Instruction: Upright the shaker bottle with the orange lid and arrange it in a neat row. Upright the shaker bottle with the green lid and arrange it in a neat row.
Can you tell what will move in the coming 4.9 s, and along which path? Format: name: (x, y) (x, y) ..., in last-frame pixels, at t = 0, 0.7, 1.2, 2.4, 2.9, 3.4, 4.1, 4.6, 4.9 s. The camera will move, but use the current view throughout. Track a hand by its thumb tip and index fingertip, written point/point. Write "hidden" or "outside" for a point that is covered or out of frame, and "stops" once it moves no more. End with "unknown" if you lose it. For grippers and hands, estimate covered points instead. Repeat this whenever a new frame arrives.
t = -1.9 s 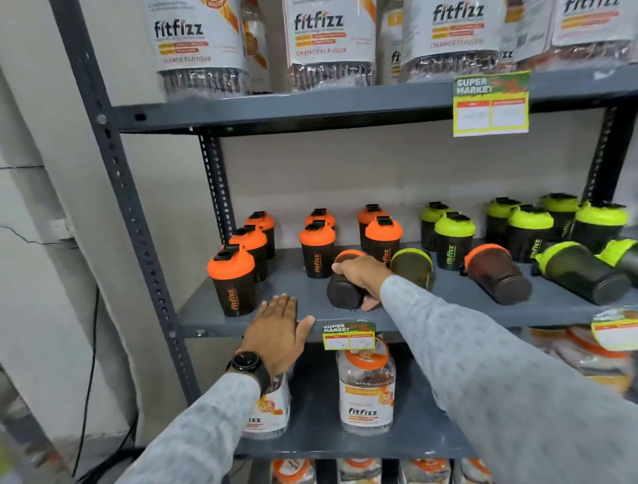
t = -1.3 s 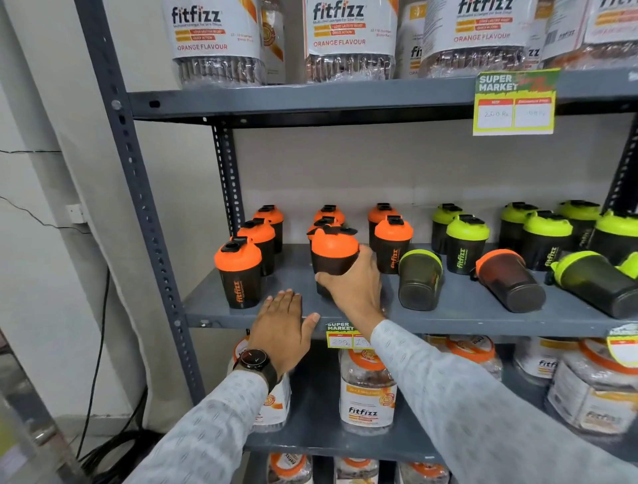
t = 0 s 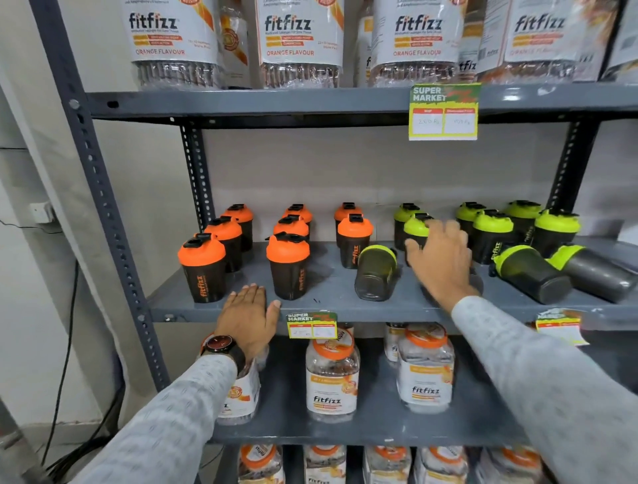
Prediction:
orange-lid black shaker bottle: (467, 283) (436, 251) (344, 248) (338, 269) stops
green-lid black shaker bottle: (376, 272) (376, 272) (376, 272) (377, 268) (391, 265) (439, 253) (440, 264) stops
left hand: (275, 301)/(259, 290) (275, 301)/(260, 288) (275, 301)/(260, 289) (276, 301)/(262, 288) (275, 302)/(260, 290) (275, 301)/(261, 289) (268, 310)/(249, 289) (519, 310)/(491, 284) (508, 290)/(482, 273)
right hand: (410, 242)/(432, 230) (416, 245)/(440, 254) (317, 260)/(359, 246) (381, 249)/(396, 244) (378, 260)/(400, 264) (415, 264)/(460, 256) (439, 284)/(476, 260) (571, 274)/(575, 256) (565, 264)/(568, 258)

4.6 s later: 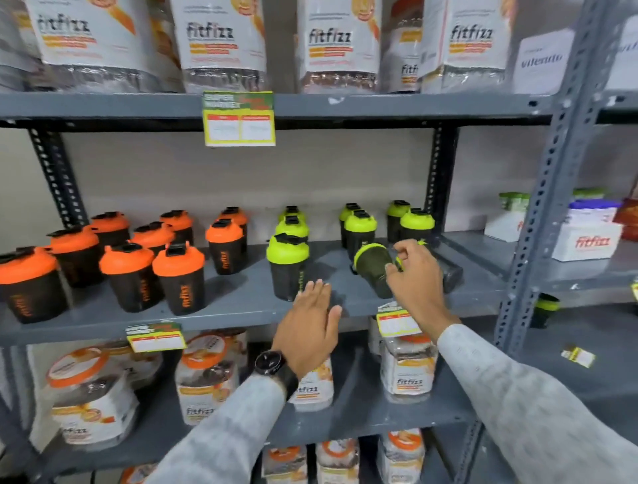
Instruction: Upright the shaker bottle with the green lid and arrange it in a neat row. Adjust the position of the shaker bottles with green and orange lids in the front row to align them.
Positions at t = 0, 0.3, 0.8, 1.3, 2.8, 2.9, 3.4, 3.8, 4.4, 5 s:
green-lid black shaker bottle: (375, 267) (375, 267) (374, 266) (379, 253) stops
green-lid black shaker bottle: (445, 272) (445, 272) (445, 272) (445, 272) (434, 236) (433, 246) (432, 255) (429, 256) (432, 252) (439, 252)
left hand: (336, 307)/(326, 283) (352, 287)/(337, 272) (346, 288)/(331, 279) (345, 289)/(332, 277) (347, 287)/(333, 277) (349, 286)/(333, 278) (348, 283)/(335, 269) (400, 273)/(347, 249) (407, 270)/(370, 250) (404, 268)/(353, 251)
right hand: (390, 270)/(394, 253) (392, 260)/(400, 254) (364, 258)/(383, 264) (362, 267)/(392, 254) (425, 242)/(441, 238) (423, 252)/(439, 245) (423, 274)/(456, 248) (434, 272)/(464, 242) (423, 267)/(450, 253) (423, 269)/(463, 253)

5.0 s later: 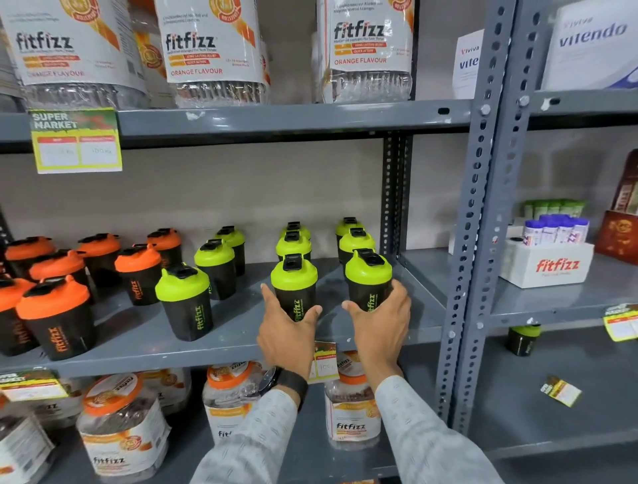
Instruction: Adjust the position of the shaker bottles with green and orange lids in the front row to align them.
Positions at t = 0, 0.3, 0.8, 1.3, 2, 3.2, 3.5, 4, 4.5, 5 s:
orange-lid black shaker bottle: (58, 317) (58, 317) (58, 317) (58, 317) (58, 317) (120, 300) (118, 300) (106, 301) stops
left hand: (317, 303)/(260, 284) (314, 302)/(268, 283) (312, 303)/(266, 282) (314, 303)/(263, 283) (84, 338)/(55, 324) (135, 319)/(94, 299) (135, 318)/(86, 299) (122, 320)/(82, 300) (119, 321)/(76, 299) (116, 321)/(66, 304)
right hand: (343, 303)/(391, 284) (352, 303)/(392, 280) (350, 304)/(391, 284) (349, 305)/(393, 281) (195, 331)/(221, 309) (166, 321)/(211, 298) (166, 318)/(216, 295) (161, 320)/(204, 299) (161, 320)/(205, 298) (159, 321)/(209, 295)

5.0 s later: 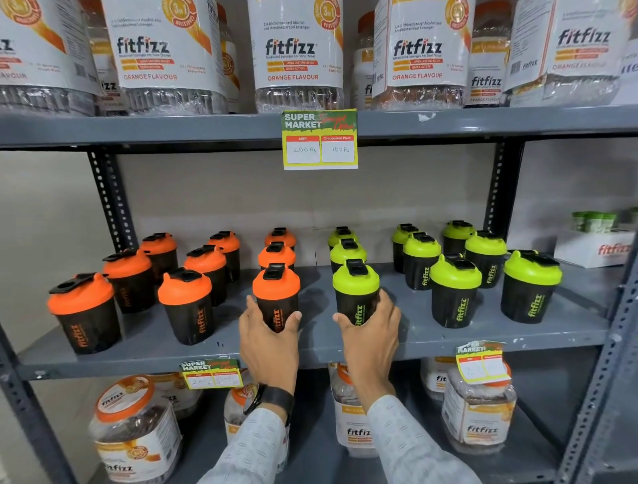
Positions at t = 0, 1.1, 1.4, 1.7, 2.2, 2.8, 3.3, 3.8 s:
left hand: (297, 314)/(248, 296) (135, 348)/(108, 333) (88, 333)/(20, 322) (107, 326)/(64, 303) (99, 326)/(54, 303) (99, 331)/(56, 305) (100, 332)/(59, 307) (100, 332)/(60, 308)
right hand: (335, 315)/(380, 291) (269, 336)/(281, 328) (160, 339)/(215, 291) (165, 339)/(207, 288) (151, 334)/(211, 297) (147, 336)/(197, 304) (148, 334)/(192, 305) (155, 334)/(200, 304)

